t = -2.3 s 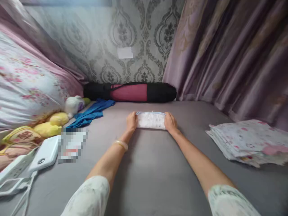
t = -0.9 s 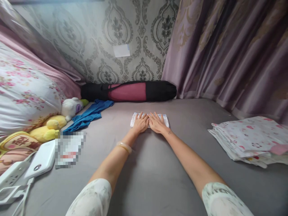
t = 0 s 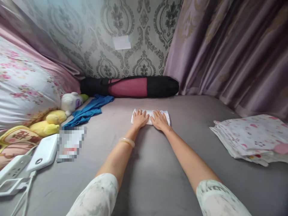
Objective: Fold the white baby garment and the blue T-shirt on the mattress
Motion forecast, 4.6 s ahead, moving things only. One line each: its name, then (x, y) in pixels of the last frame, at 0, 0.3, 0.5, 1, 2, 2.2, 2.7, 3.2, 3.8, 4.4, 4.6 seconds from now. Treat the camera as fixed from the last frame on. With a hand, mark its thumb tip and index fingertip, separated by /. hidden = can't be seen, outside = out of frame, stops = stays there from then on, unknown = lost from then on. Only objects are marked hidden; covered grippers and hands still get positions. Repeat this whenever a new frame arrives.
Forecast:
left hand: (148, 115)/(146, 111) (144, 114)/(139, 110) (142, 114)/(138, 111) (142, 113)/(138, 109) (148, 116)/(145, 112) (148, 116)/(145, 112) (150, 117)/(150, 114) (138, 114)/(141, 110) (134, 114)/(137, 110) (128, 113)/(132, 109) (128, 113)/(132, 109)
right hand: (152, 117)/(153, 112) (155, 116)/(158, 111) (155, 116)/(158, 111) (156, 114)/(158, 110) (153, 115)/(154, 111) (153, 116)/(154, 112) (152, 117)/(152, 112) (146, 115)/(147, 111) (142, 115)/(144, 111) (137, 115)/(140, 110) (135, 115)/(138, 111)

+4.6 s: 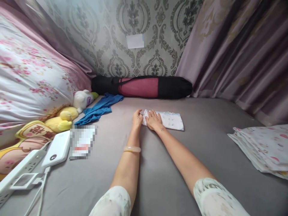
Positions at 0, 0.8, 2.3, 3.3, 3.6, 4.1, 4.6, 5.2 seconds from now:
white baby garment: (162, 120) (162, 119) (161, 120) (161, 120) (162, 120) (162, 119) (164, 115) (164, 136)
left hand: (139, 114)/(142, 110) (139, 112)/(141, 108) (158, 117)/(156, 114) (149, 113)/(151, 112) (149, 114)/(150, 111) (149, 112)/(151, 111) (149, 107)/(149, 105) (144, 138)/(148, 138)
right hand: (146, 116)/(148, 111) (141, 118)/(143, 111) (164, 118)/(164, 114) (175, 116)/(170, 114) (174, 115)/(171, 115) (174, 115)/(172, 113) (182, 110)/(178, 107) (186, 144)/(178, 143)

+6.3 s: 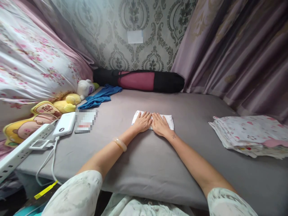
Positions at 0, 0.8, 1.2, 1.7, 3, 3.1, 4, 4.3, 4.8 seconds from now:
left hand: (152, 120)/(151, 114) (151, 120)/(149, 114) (148, 119)/(146, 113) (142, 119)/(141, 113) (138, 118)/(136, 112) (137, 117)/(136, 112) (135, 113)/(135, 110) (136, 115)/(136, 111) (134, 116)/(132, 119)
right hand: (153, 122)/(153, 114) (154, 121)/(156, 115) (159, 121)/(162, 116) (165, 122)/(168, 117) (145, 118)/(147, 112) (142, 118)/(144, 111) (134, 119)/(135, 112) (152, 117)/(152, 110) (176, 121)/(176, 126)

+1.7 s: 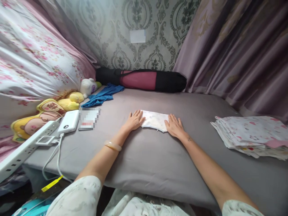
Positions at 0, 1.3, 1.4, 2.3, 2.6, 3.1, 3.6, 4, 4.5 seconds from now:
white baby garment: (155, 121) (154, 119) (154, 120) (154, 120) (152, 120) (155, 121) (151, 121) (152, 121) (166, 118)
left hand: (144, 118)/(143, 112) (139, 116)/(138, 111) (139, 116)/(138, 111) (137, 112)/(137, 109) (138, 114)/(138, 110) (136, 114)/(134, 117) unknown
right hand: (166, 121)/(169, 116) (147, 116)/(149, 111) (144, 116)/(146, 110) (136, 117)/(137, 111) (153, 115)/(154, 109) (178, 120)/(178, 125) (170, 122)/(170, 121) (172, 125)/(172, 121) (185, 122)/(185, 119)

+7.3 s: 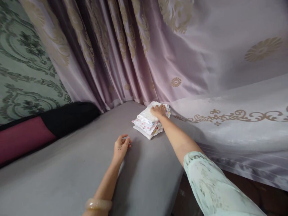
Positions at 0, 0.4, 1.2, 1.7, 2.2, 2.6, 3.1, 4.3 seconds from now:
white baby garment: (152, 112) (150, 113) (148, 116) (124, 127) stops
left hand: (131, 136)/(128, 136) (121, 146)/(120, 144) (121, 148)/(122, 145) (99, 146)/(100, 148) (34, 182)/(32, 184) outside unknown
right hand: (154, 107)/(157, 107) (142, 111)/(143, 107) (137, 117)/(139, 115) (109, 139)/(108, 138) unknown

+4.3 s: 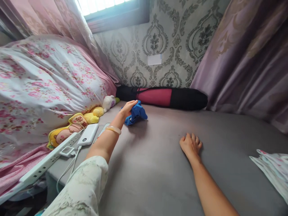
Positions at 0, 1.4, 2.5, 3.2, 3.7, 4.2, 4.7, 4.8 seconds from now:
blue Pepsi T-shirt: (136, 114) (163, 126) (185, 142) (181, 147) (177, 148) (186, 144) (188, 145) (188, 145)
left hand: (139, 100)/(138, 103) (173, 108)/(170, 112) (184, 131)/(187, 128) (190, 131)/(191, 132) (192, 131)/(182, 137) (173, 121)/(172, 131) (178, 138)/(179, 135) (179, 140)/(180, 135)
right hand: (185, 138)/(187, 135) (186, 124)/(186, 124) (207, 121)/(208, 125) (203, 139)/(201, 139) (190, 134)/(189, 134) (210, 125)/(209, 126) (215, 125)/(215, 125) (215, 124)/(215, 125)

